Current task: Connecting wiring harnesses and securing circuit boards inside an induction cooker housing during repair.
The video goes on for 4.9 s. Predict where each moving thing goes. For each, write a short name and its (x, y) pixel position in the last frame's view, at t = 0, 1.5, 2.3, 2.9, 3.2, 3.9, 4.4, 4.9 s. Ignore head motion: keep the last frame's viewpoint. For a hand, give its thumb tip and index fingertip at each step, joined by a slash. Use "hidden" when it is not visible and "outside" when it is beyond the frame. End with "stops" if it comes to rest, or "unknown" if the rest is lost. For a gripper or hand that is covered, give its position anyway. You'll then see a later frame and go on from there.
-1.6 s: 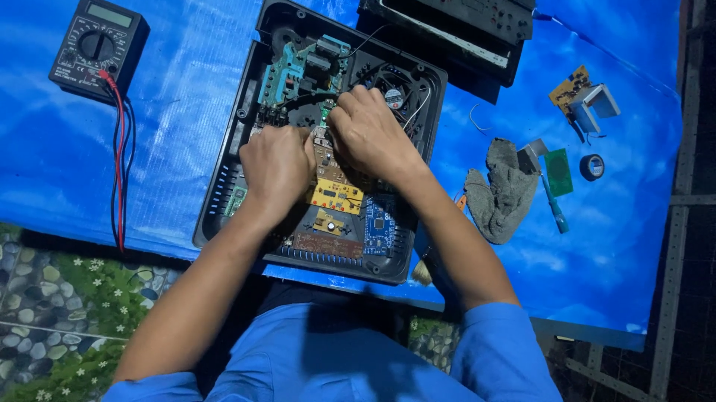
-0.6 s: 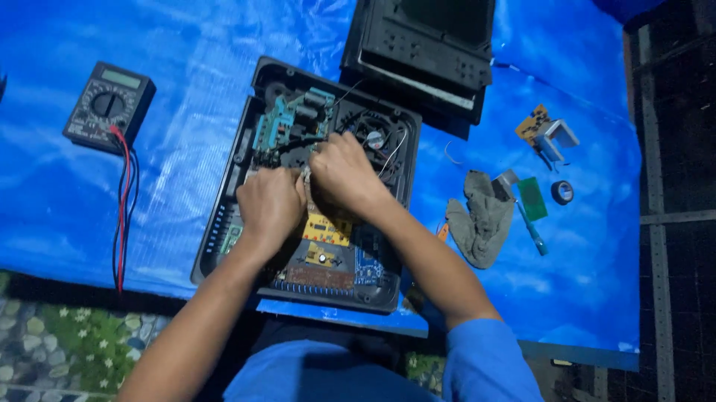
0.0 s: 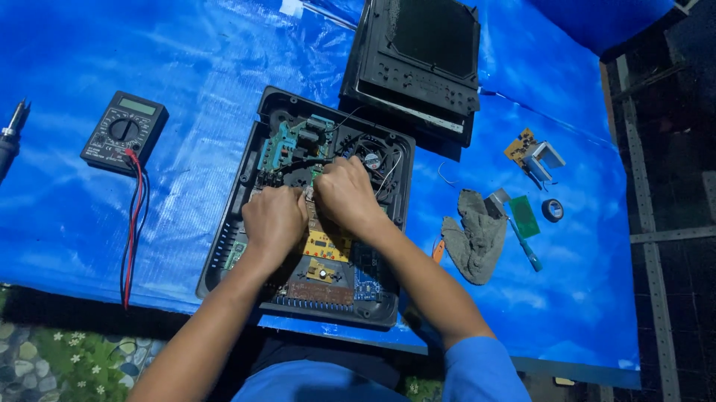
left hand: (297, 199)/(299, 198) (296, 197)/(300, 197) (297, 197)/(300, 197) (299, 199)/(300, 205) (301, 197)/(304, 198) (289, 206)/(293, 209) (285, 202)/(287, 200) (251, 217)/(256, 213)
right hand: (315, 191)/(323, 189) (322, 192)/(325, 189) (320, 192)/(323, 190) (311, 201)/(308, 184) (316, 195)/(313, 190) (321, 192)/(315, 188) (316, 192)/(315, 188) (308, 191)/(308, 188)

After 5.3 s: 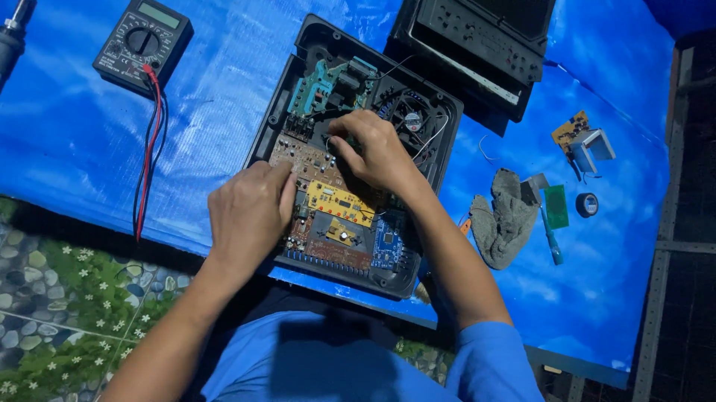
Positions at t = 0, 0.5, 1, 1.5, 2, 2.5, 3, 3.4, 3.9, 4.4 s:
left hand: (290, 179)/(289, 174) (290, 177)/(292, 175) (297, 179)/(289, 176) (298, 180)/(290, 174) (296, 181)/(288, 184) (294, 181)/(288, 185) (294, 183)/(288, 186) stops
right hand: (335, 139)/(332, 133) (334, 147)/(330, 142) (324, 151)/(322, 147) (326, 152)/(326, 149) (329, 155)/(328, 151) (327, 154)/(328, 149) (327, 153)/(330, 148) (326, 154)/(330, 149) (321, 152)/(328, 148) (326, 155)/(329, 152)

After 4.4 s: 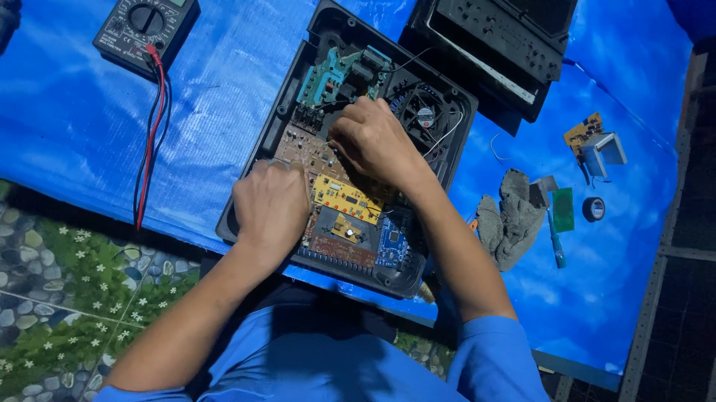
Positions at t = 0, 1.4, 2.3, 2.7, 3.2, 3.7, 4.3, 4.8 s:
left hand: (300, 168)/(290, 176) (316, 157)/(312, 150) (322, 145)/(323, 146) (317, 148)/(321, 141) (296, 162)/(304, 152) (304, 167)/(303, 162) stops

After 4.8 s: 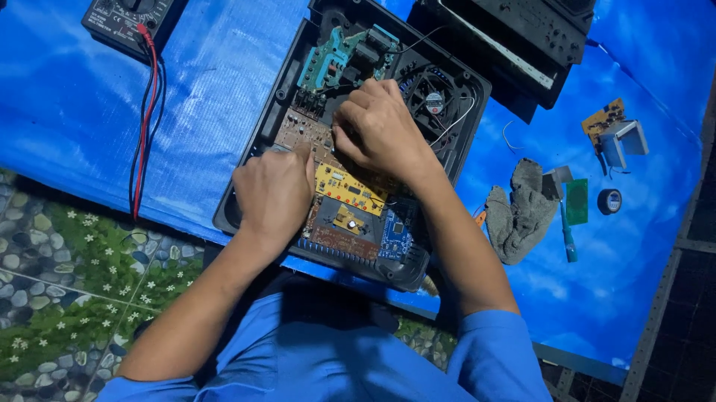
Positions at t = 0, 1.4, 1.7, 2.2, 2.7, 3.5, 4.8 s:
left hand: (305, 155)/(308, 150) (301, 156)/(307, 152) (306, 158)/(306, 157) (309, 167)/(308, 146) (271, 183)/(277, 169) (322, 206)/(332, 192) (339, 221)/(346, 208)
right hand: (332, 124)/(346, 125) (327, 126)/(339, 124) (331, 126)/(338, 123) (455, 104)/(464, 82) (501, 202)/(509, 185) (484, 206)/(488, 214) (485, 239)/(473, 216)

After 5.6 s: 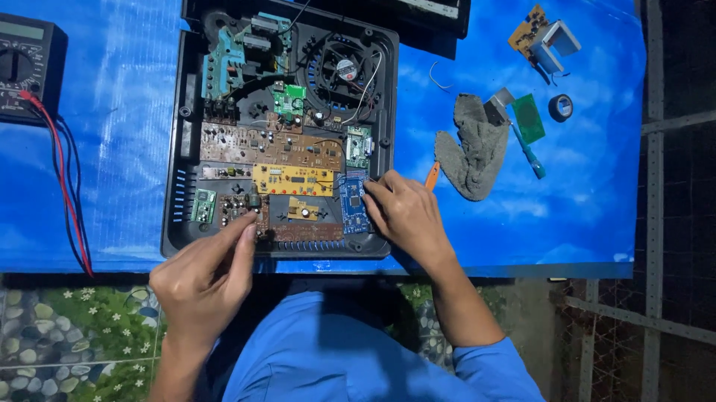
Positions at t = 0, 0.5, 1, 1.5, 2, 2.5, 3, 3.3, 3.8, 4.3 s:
thin red wire: hidden hidden hidden hidden (355, 204) (339, 237) (338, 225) (353, 237) (356, 228) (342, 226)
left hand: (243, 228)/(246, 212) (238, 229)/(241, 214) (238, 231)/(239, 215) (236, 233)/(236, 218) (259, 230)/(256, 212) (317, 226)/(314, 202) (315, 232)/(323, 224) (302, 231)/(304, 215) (325, 250)/(329, 219) (301, 234)/(304, 216)
right hand: (369, 195)/(371, 183) (359, 196)/(360, 188) (357, 196)/(359, 188) (358, 196)/(362, 188) (364, 209)/(363, 197) (358, 241)/(354, 235) (373, 236)/(358, 225) (389, 229)/(380, 220) (381, 228)/(371, 218) (371, 233)/(361, 224)

